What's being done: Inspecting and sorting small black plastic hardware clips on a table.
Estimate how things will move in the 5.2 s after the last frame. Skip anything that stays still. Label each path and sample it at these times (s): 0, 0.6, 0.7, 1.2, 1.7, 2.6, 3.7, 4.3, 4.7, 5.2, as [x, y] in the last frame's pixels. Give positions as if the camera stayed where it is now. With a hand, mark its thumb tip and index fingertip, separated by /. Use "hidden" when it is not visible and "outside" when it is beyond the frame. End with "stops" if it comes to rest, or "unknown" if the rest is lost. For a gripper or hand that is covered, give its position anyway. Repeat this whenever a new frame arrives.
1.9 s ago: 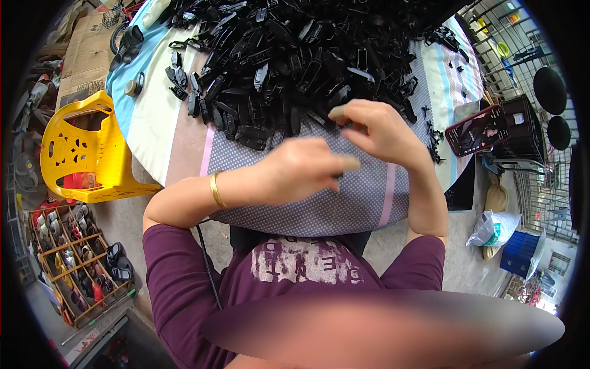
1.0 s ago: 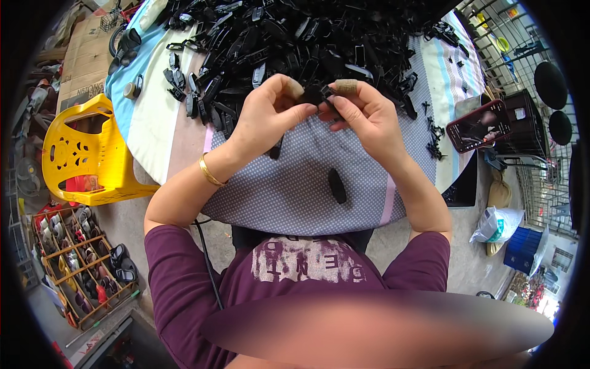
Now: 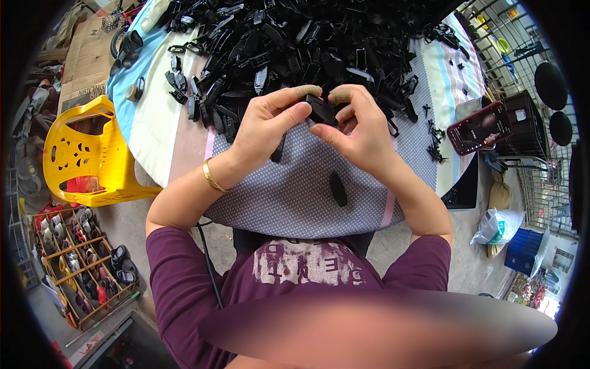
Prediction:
black plastic clip: [321, 111] [328, 162] [342, 175] [344, 163] stops
black plastic clip: hidden hidden hidden hidden hidden [334, 85] [331, 173] stops
black plastic clip: hidden hidden hidden hidden hidden hidden [341, 108] [328, 90] [327, 87] [337, 89]
left hand: [310, 112]/[317, 91] [327, 175]/[343, 149] [332, 179]/[346, 152] [322, 88]/[327, 57] [326, 85]/[339, 62] [328, 94]/[329, 72] [334, 134]/[342, 117] [324, 92]/[329, 71] [324, 98]/[332, 82] [326, 96]/[333, 75]
right hand: [320, 121]/[328, 103] [364, 97]/[368, 78] [367, 83]/[371, 69] [353, 89]/[355, 77] [376, 75]/[372, 63] [339, 105]/[343, 84] [365, 114]/[370, 103] [368, 81]/[374, 75] [372, 82]/[378, 61] [347, 103]/[349, 77]

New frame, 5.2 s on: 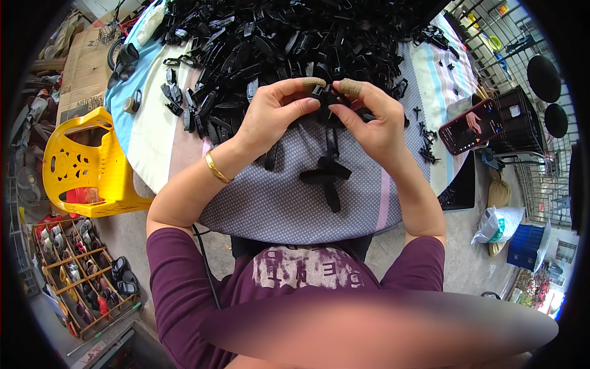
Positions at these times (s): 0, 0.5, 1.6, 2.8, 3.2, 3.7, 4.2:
black plastic clip: [324, 97] [325, 103] [305, 175] stops
black plastic clip: hidden hidden hidden [318, 97] [319, 100] [319, 112] [315, 222]
left hand: [314, 104]/[321, 83] [314, 104]/[323, 83] [303, 118]/[300, 99] [307, 104]/[313, 83] [313, 102]/[317, 80] [310, 111]/[322, 96] [310, 174]/[316, 156]
right hand: [335, 109]/[336, 84] [323, 113]/[328, 95] [348, 127]/[341, 112] [337, 102]/[327, 95] [326, 108]/[329, 94] [315, 127]/[322, 114] [315, 121]/[320, 110]

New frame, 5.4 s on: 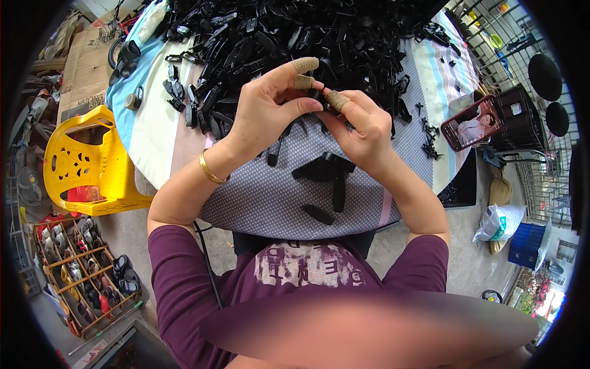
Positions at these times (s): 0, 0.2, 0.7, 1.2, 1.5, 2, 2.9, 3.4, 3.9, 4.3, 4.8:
black plastic clip: [318, 97] [318, 100] [326, 107] [321, 209] stops
black plastic clip: hidden hidden hidden hidden [333, 117] [317, 93] [324, 109] [323, 168] [311, 194] stops
black plastic clip: hidden hidden hidden hidden hidden hidden hidden hidden [331, 118] [336, 100] [324, 97]
left hand: [313, 102]/[313, 62] [311, 100]/[315, 60] [312, 107]/[327, 90] [320, 135]/[338, 123] [317, 121]/[329, 106] [315, 103]/[317, 83] [309, 103]/[325, 86] [328, 168]/[345, 143] [320, 129]/[323, 111] [324, 114]/[324, 90] [315, 103]/[315, 70]
right hand: [322, 114]/[324, 92] [315, 116]/[318, 93] [320, 119]/[328, 105] [351, 118]/[363, 108] [357, 106]/[359, 82] [328, 108]/[332, 82] [318, 120]/[324, 107] [370, 131]/[379, 113] [362, 118]/[357, 105] [338, 99]/[347, 59] [326, 113]/[329, 94]

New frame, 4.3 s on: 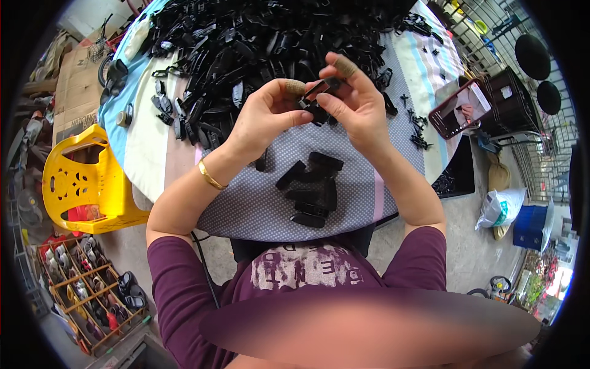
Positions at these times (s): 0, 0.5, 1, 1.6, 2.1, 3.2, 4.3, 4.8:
black plastic clip: [312, 100] [303, 98] [303, 103] [309, 107] [343, 174] stops
black plastic clip: hidden hidden hidden hidden hidden [302, 98] [340, 176] [353, 198]
left hand: [307, 115]/[305, 92] [296, 105]/[294, 73] [293, 104]/[300, 76] [295, 113]/[307, 97] [290, 130]/[300, 116] [291, 99]/[299, 83] [327, 172]/[342, 147] [295, 118]/[301, 104]
right hand: [318, 99]/[323, 59] [309, 114]/[309, 94] [297, 123]/[299, 104] [307, 117]/[311, 100] [339, 78]/[340, 63] [317, 96]/[308, 89] [361, 118]/[363, 103] [352, 103]/[355, 93]

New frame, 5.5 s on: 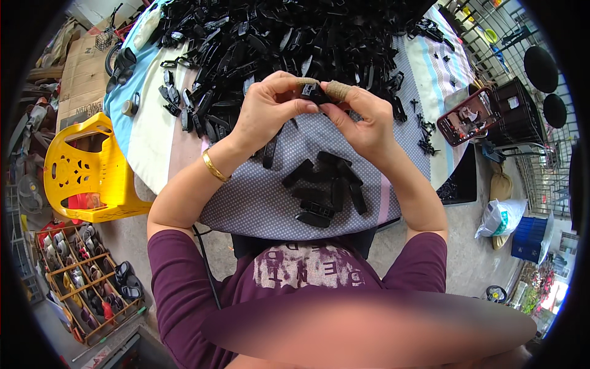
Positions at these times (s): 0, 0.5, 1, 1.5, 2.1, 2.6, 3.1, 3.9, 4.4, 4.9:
black plastic clip: [314, 93] [320, 95] [316, 104] [332, 179] [332, 179] [332, 179] [332, 179] [332, 179] hidden hidden
black plastic clip: hidden hidden hidden hidden [335, 111] [324, 100] [317, 92] [320, 103] [324, 171] [321, 169]
left hand: [310, 105]/[313, 84] [308, 95]/[315, 77] [307, 99]/[317, 89] [341, 147]/[355, 125] [323, 122]/[317, 111] [319, 105]/[322, 92] [311, 100]/[311, 77] [311, 106]/[321, 87] [277, 149]/[281, 118] [294, 113]/[305, 95]
right hand: [325, 107]/[325, 84] [321, 105]/[327, 83] [307, 122]/[315, 104] [362, 119]/[368, 107] [341, 90]/[345, 71] [335, 94]/[338, 87] [324, 103]/[327, 81] [314, 119]/[319, 108] [311, 172]/[316, 150] [309, 140]/[320, 129]

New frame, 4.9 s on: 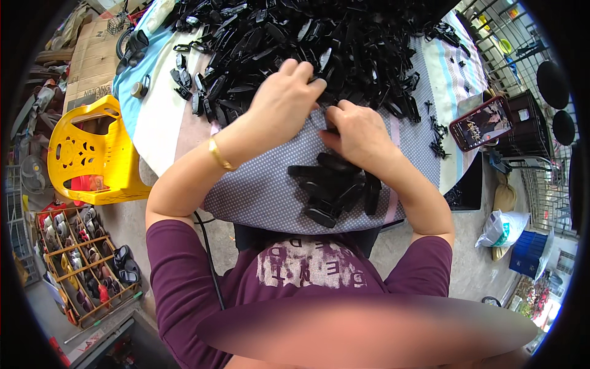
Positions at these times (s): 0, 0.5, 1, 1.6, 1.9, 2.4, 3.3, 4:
black plastic clip: hidden [335, 90] [332, 87] [335, 90] [334, 96] [336, 96] [331, 152] [331, 152]
left hand: [309, 105]/[321, 87] [326, 99]/[331, 80] [320, 92]/[327, 72] [325, 88]/[331, 64] [324, 94]/[336, 78] [328, 103]/[336, 83] [357, 116]/[348, 100] [328, 84]/[335, 78]
right hand: [321, 133]/[333, 122] [347, 99]/[347, 76] [341, 99]/[344, 77] [331, 103]/[339, 80] [323, 114]/[327, 95] [337, 117]/[342, 90] [383, 73]/[382, 62] [344, 94]/[347, 65]

